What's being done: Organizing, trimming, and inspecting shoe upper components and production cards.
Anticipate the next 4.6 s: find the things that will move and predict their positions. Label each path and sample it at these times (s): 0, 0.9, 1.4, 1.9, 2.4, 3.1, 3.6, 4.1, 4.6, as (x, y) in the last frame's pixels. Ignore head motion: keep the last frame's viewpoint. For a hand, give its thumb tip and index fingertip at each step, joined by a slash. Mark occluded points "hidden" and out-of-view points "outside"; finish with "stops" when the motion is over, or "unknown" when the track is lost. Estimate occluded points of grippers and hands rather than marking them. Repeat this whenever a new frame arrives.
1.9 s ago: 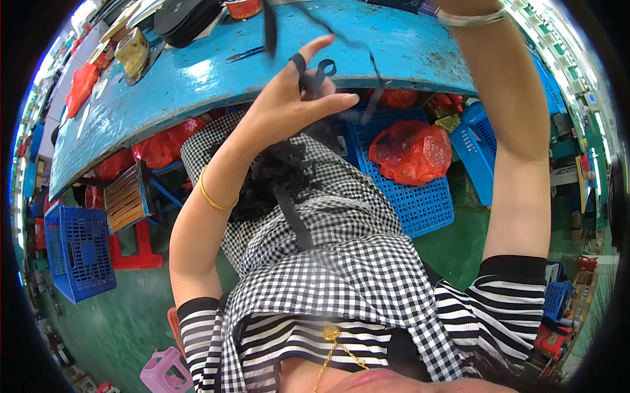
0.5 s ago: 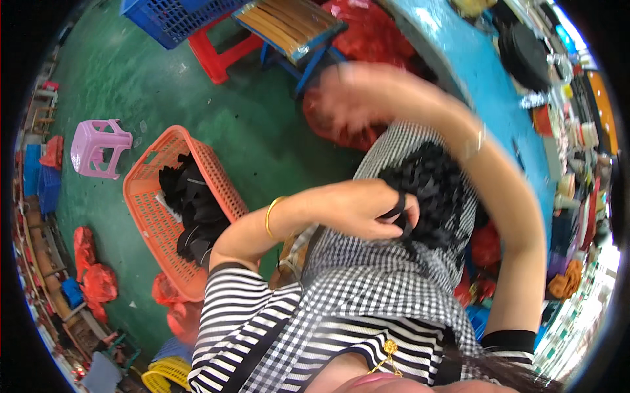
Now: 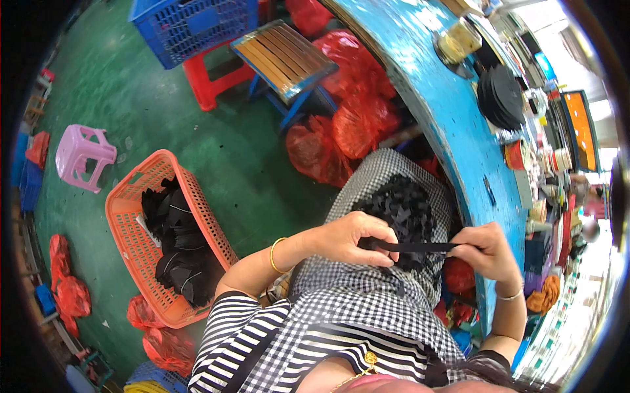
tangled black ribbon: (396, 221) (438, 275) (418, 257) (409, 240) (424, 244) (478, 272) (489, 288) (484, 272) (469, 268)
left hand: (388, 265)/(395, 256) (474, 296)/(489, 286) (429, 304)/(436, 293) (414, 261)/(417, 249) (427, 240)/(437, 231) (460, 268)/(473, 263) (480, 282)/(494, 274) (472, 270)/(479, 267) (468, 262)/(473, 258)
right hand: (453, 252)/(454, 252) (523, 319)/(530, 306) (380, 162)/(385, 123) (355, 146)/(344, 138) (443, 244)/(438, 245) (517, 293)/(506, 296) (499, 292)/(493, 292) (491, 292)/(492, 282) (470, 278)/(468, 277)

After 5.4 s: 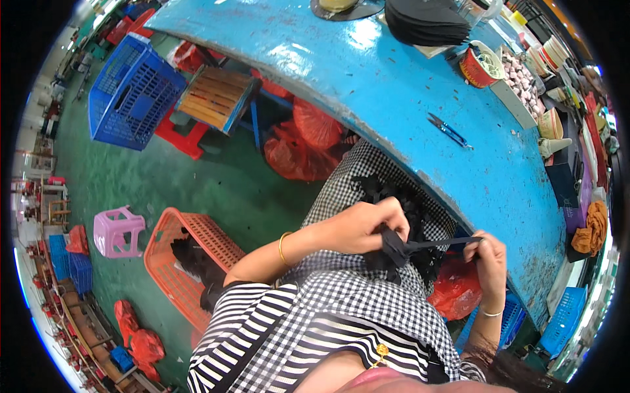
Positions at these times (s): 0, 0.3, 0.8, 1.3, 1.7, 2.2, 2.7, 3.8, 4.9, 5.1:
tangled black ribbon: (402, 234) (395, 224) (402, 220) (404, 219) (421, 230) (396, 217) (395, 231) (369, 195) (401, 201) (408, 206)
blue thread snips: (450, 132) (450, 132) (450, 132) (450, 132) (450, 132) (450, 132) (436, 129) hidden (491, 181) (491, 181)
left hand: (395, 241)/(391, 228) (372, 233)/(369, 225) (367, 252)/(383, 241) (413, 254)/(418, 257) (404, 242)/(421, 211) (341, 174)/(356, 176) (313, 196)/(332, 187) (327, 185)/(336, 163) (403, 216)/(405, 179) (407, 224)/(413, 189)
right hand: (480, 240)/(467, 253) (522, 228)/(507, 234) (564, 221)/(553, 219) (570, 243)/(559, 245) (520, 254)/(506, 236) (424, 240)/(416, 227) (444, 138)/(444, 129) (382, 157)/(378, 161) (407, 219)/(399, 207) (415, 217)/(410, 208)

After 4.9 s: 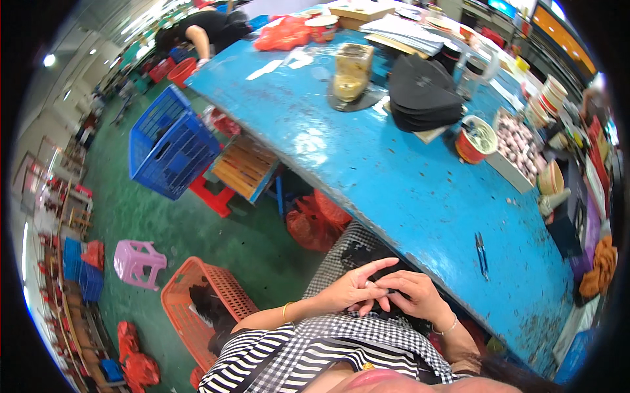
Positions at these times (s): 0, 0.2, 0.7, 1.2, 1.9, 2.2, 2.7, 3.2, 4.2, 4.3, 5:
tangled black ribbon: (384, 280) (392, 284) (405, 259) (397, 190) (393, 196) (395, 199) (407, 246) (413, 243) (384, 271) (388, 273) (416, 267)
stack of black shoe uppers: (423, 94) (423, 94) (423, 94) (421, 98) (419, 101) (407, 94) (364, 167) (372, 172) (452, 231) (458, 233) (462, 230)
black shoe upper: hidden hidden hidden (421, 87) (417, 91) (407, 82) (366, 169) (373, 174) (447, 235) (454, 234) (457, 226)
left hand: (384, 292)/(392, 261) (389, 299)/(399, 270) (312, 115)/(321, 127) (384, 108)/(386, 109) (387, 109)/(391, 108) (366, 101)/(376, 99) (310, 185)/(320, 179) (320, 192)/(326, 184) (437, 178)/(442, 181) (449, 171)/(451, 175) (392, 113)/(393, 115)
right hand: (389, 295)/(380, 285) (397, 293)/(392, 286) (462, 143)/(455, 155) (434, 76)/(441, 85) (431, 81)/(431, 92) (421, 71)/(414, 79) (393, 136)/(387, 135) (391, 130)/(397, 140) (490, 247)/(467, 248) (493, 254)/(469, 253) (464, 305)/(445, 307)

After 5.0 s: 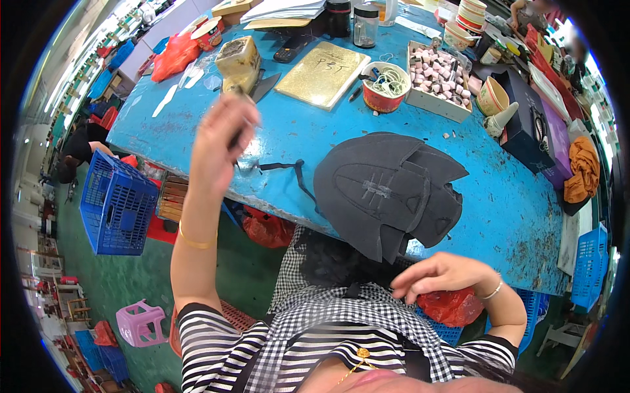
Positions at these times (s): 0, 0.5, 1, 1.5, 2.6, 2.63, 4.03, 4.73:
tangled black ribbon: (335, 260) (334, 270) (340, 267) (306, 184) (343, 273) (346, 274) (329, 240) (322, 226)
blue thread snips: hidden hidden hidden hidden (456, 231) (457, 231) (419, 224) (403, 189)
stack of black shoe uppers: (386, 195) (383, 196) (382, 202) (390, 222) stops
black shoe upper: (379, 192) (376, 193) (377, 196) (381, 221) (464, 204) stops
left hand: (243, 113)/(247, 114) (327, 192)/(330, 190) (338, 170)/(343, 167) (339, 195)/(343, 194) (204, 112)/(204, 122) (266, 134)/(262, 145) (386, 208)/(376, 191) (366, 198)/(368, 191)
right hand: (416, 275)/(398, 281) (430, 156)/(422, 147) (445, 181)/(435, 174) (438, 213)/(431, 193) (459, 236)/(468, 231) (458, 238)/(466, 235) (425, 229)/(423, 220) (407, 200)/(412, 180)

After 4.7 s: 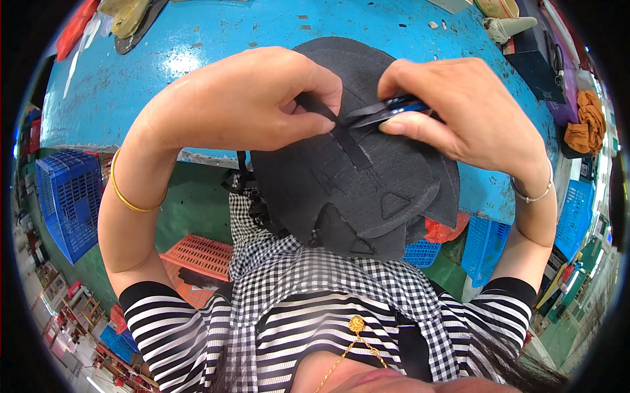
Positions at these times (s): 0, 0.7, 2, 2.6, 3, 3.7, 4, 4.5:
tangled black ribbon: (246, 187) (245, 187) (261, 194) (236, 152) (257, 210) (252, 192) stops
blue thread snips: (386, 110) (431, 103) (553, 160) (391, 222) (397, 289) (440, 222) (384, 178) (380, 148)
black shoe upper: hidden hidden (356, 133) (353, 144) (364, 168) stops
left hand: (316, 126)/(321, 112) (300, 86)/(306, 75) (329, 113)/(315, 102) (327, 111)/(313, 102) (331, 137)/(319, 125) (353, 166)/(352, 152) (350, 144)/(342, 115) (349, 122)/(341, 110)
right hand: (392, 131)/(400, 92) (418, 111)/(419, 89) (538, 150)/(534, 142) (419, 201)/(401, 175) (425, 246)/(419, 239) (444, 218)/(439, 194) (415, 182)/(419, 175) (404, 152)/(404, 142)

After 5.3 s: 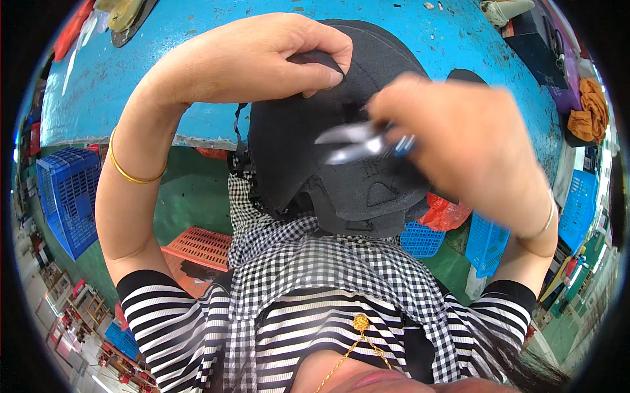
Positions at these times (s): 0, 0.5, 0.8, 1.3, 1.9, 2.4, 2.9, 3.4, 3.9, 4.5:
tangled black ribbon: (240, 162) (234, 150) (276, 213) (291, 205) (284, 203) (275, 203) (273, 206) (282, 205) (285, 201) (295, 208)
blue thread snips: (366, 143) (367, 89) (418, 128) (486, 200) (400, 175) (415, 128) (423, 130) (348, 183) (352, 174) (561, 132)
black shoe upper: (345, 123) (331, 74) (504, 108) (490, 124) (490, 124) (490, 124) (490, 124) (490, 124) (490, 124) hidden
black shoe upper: hidden (373, 146) (373, 146) (373, 146) (373, 146) (373, 146) (373, 146) (373, 146) (369, 132) (479, 83)
left hand: (332, 81)/(315, 76) outside (332, 113)/(323, 99) (348, 155)/(349, 144) (357, 136)/(357, 112) (352, 111)/(359, 92) (356, 92)/(346, 81) outside unknown
right hand: (397, 140)/(390, 115) (370, 93)/(361, 66) (543, 133)/(534, 117) (458, 189)/(471, 184) (410, 187)/(409, 178) (416, 140)/(423, 121) (417, 142)/(427, 121) (375, 175)/(380, 133) (392, 179)/(390, 165) (534, 121)/(519, 115)

